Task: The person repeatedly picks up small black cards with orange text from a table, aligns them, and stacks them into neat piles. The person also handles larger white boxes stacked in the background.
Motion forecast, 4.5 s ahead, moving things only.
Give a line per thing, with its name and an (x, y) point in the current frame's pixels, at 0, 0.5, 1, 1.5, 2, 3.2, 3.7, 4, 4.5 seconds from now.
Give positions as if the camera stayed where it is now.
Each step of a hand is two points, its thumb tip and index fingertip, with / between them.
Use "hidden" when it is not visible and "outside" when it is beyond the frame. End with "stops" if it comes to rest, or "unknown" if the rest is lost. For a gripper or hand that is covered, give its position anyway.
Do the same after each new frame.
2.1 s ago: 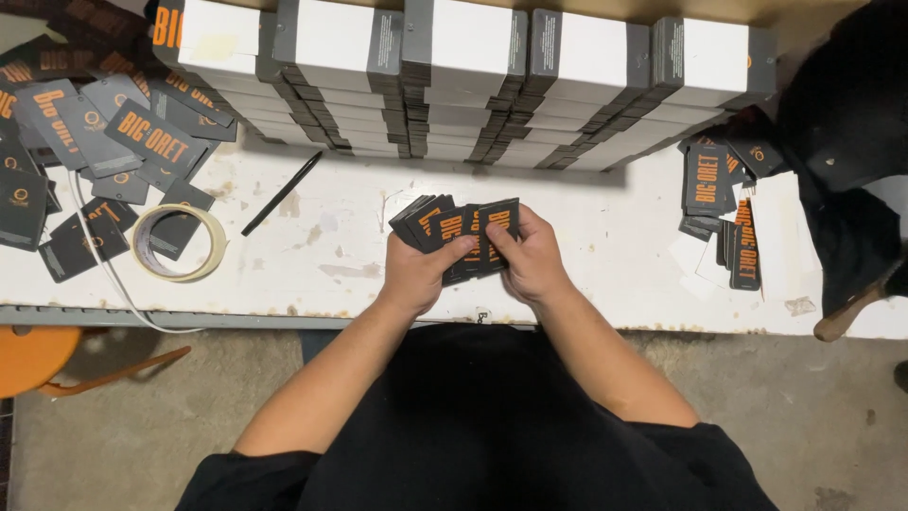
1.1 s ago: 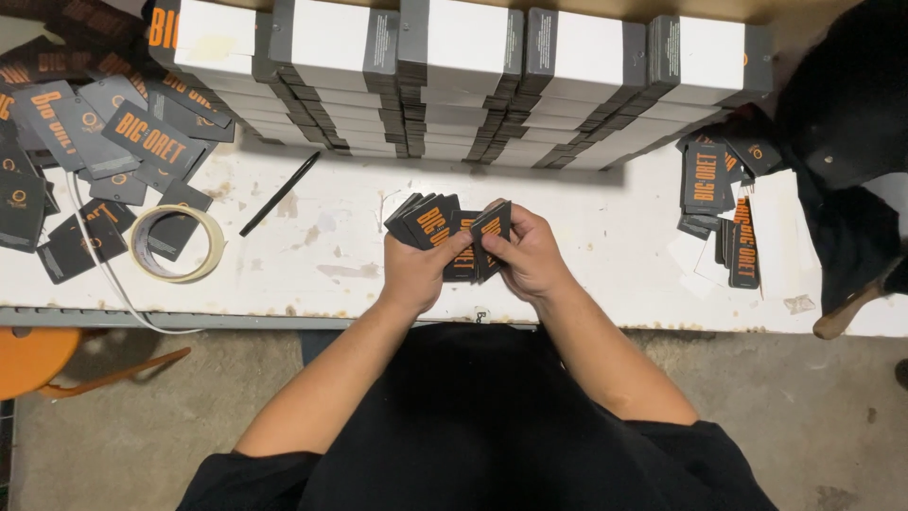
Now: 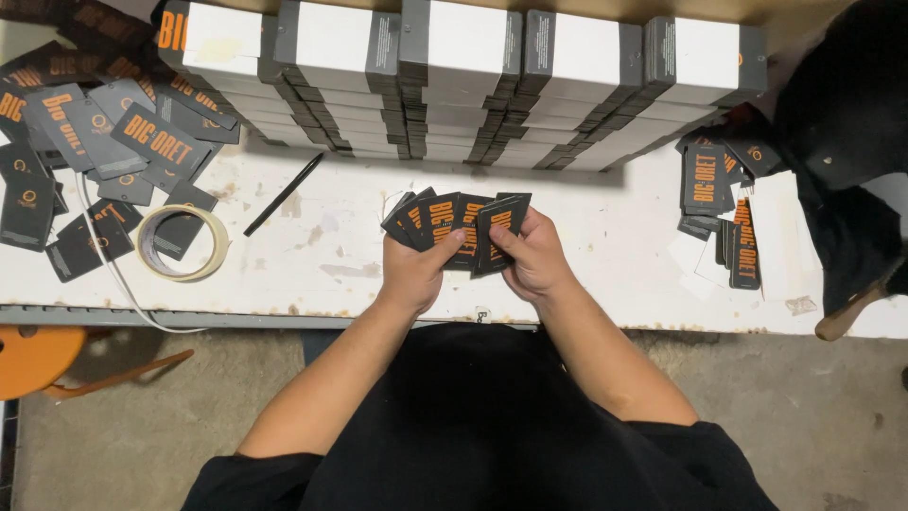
stack of black cards with orange text: (458, 227) (465, 227) (475, 227) (478, 227) (484, 229) (488, 230) (488, 229) (483, 232) (488, 241)
left hand: (461, 233)/(448, 207) (458, 227)/(450, 219) (467, 233)/(468, 226) (443, 230)/(461, 228) (447, 230)/(467, 235) (446, 227)/(468, 230) (441, 228)/(465, 234) (470, 229)/(473, 242) (453, 226)/(479, 246)
right hand: (490, 224)/(487, 210) (494, 212)/(489, 211) (501, 220)/(497, 179) (518, 208)/(506, 203) (513, 207)/(506, 195) (508, 217)/(504, 199) (513, 210)/(508, 204) (495, 225)/(491, 213) (474, 247)/(471, 224)

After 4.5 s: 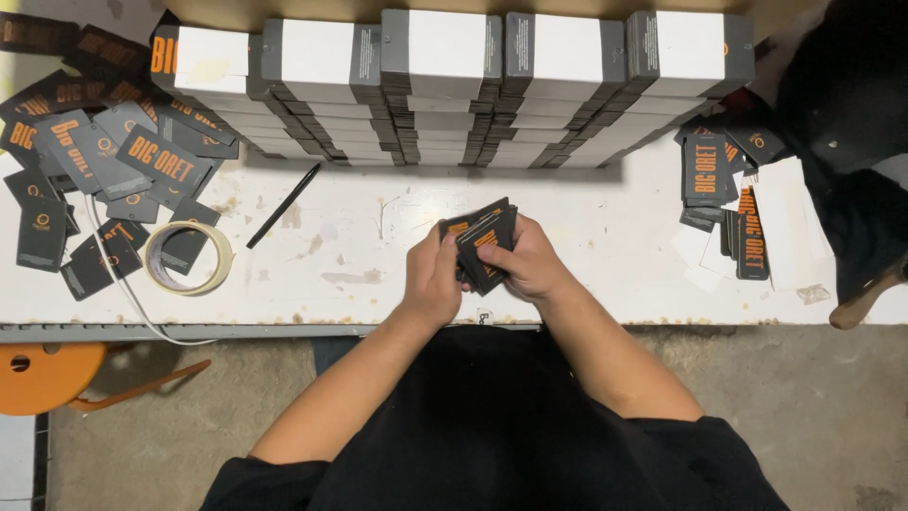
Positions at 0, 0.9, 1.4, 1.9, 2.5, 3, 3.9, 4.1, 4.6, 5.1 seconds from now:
stack of black cards with orange text: (482, 243) (485, 229) (493, 228) (488, 222) (494, 221) (497, 223) (480, 219) (472, 221) (484, 250) (485, 266)
left hand: (445, 230)/(473, 249) (470, 240)/(476, 198) (490, 220)/(488, 206) (489, 214)/(488, 209) (477, 209)/(487, 192) (476, 210)/(494, 210) (499, 230)/(459, 187) (500, 222)/(473, 197) (500, 250)/(464, 194) (499, 240)/(497, 226)
right hand: (468, 250)/(465, 226) (487, 251)/(484, 211) (499, 249)/(494, 203) (498, 242)/(505, 194) (490, 239)/(504, 192) (487, 243)/(512, 189) (491, 240)/(499, 230) (478, 240)/(491, 239) (464, 309)/(499, 185) (458, 307)/(484, 213)

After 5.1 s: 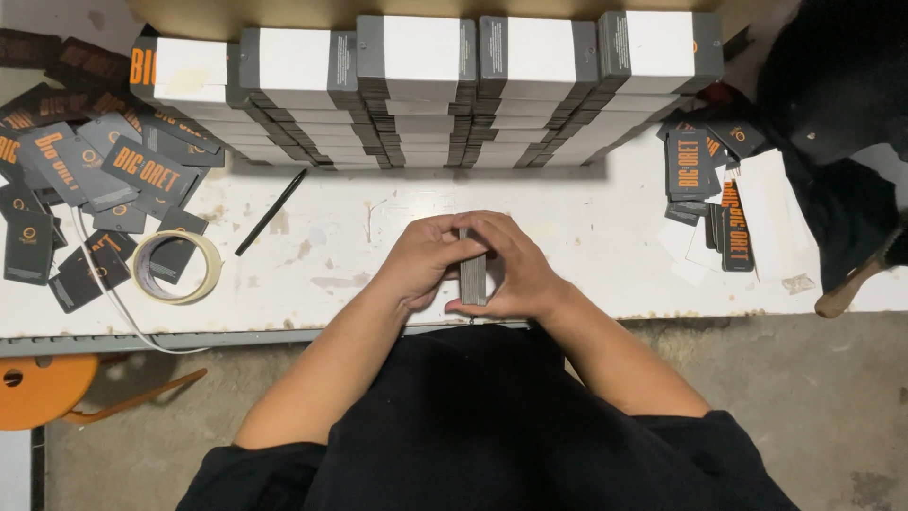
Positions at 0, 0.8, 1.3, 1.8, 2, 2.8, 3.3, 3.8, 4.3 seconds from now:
stack of black cards with orange text: (472, 267) (469, 230) (469, 228) (468, 229) (456, 211) (468, 244) stops
left hand: (485, 240)/(484, 226) (495, 258)/(484, 207) (493, 260)/(484, 205) (496, 258)/(483, 209) (492, 236)/(471, 192) (464, 261)/(459, 229) (466, 251)/(465, 225) (460, 252)/(466, 223) (470, 255)/(457, 232)
right hand: (447, 307)/(468, 215) (469, 286)/(476, 206) (453, 237)/(461, 197) (488, 233)/(494, 196) (455, 274)/(484, 223) (482, 255)/(481, 235) (486, 257)/(485, 216) (488, 255)/(480, 220) (489, 255)/(495, 227)

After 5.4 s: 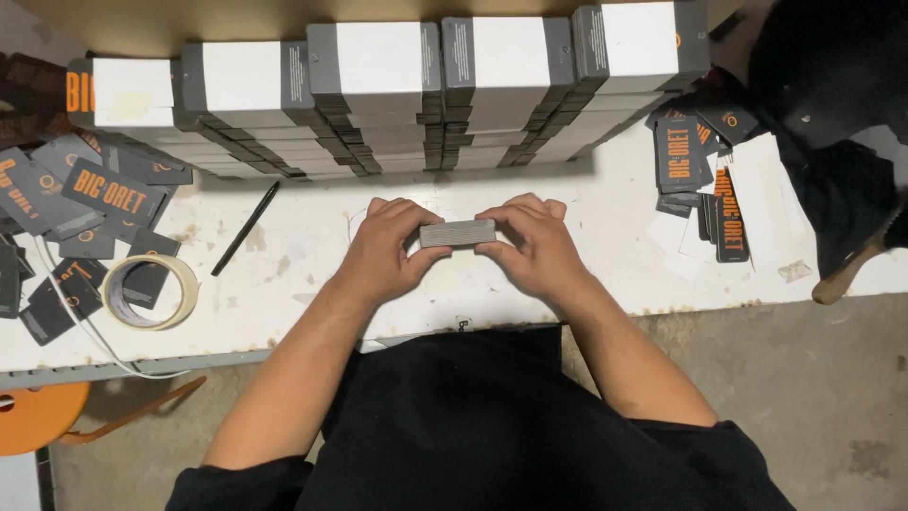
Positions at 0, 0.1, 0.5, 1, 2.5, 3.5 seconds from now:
stack of black cards with orange text: (457, 233) (456, 232) (458, 232) (458, 233) (461, 235) (427, 239)
white paper strip: (770, 200) (770, 200) (770, 200) (770, 200) (780, 194) (514, 240)
left hand: (456, 247)/(443, 225) (456, 247)/(440, 223) (457, 245)/(439, 224) (444, 250)/(438, 223) (453, 248)/(441, 224) (410, 259)/(398, 234)
right hand: (473, 245)/(481, 220) (475, 245)/(484, 221) (475, 245)/(485, 221) (473, 246)/(482, 223) (778, 217)/(809, 216) (532, 239)/(537, 235)

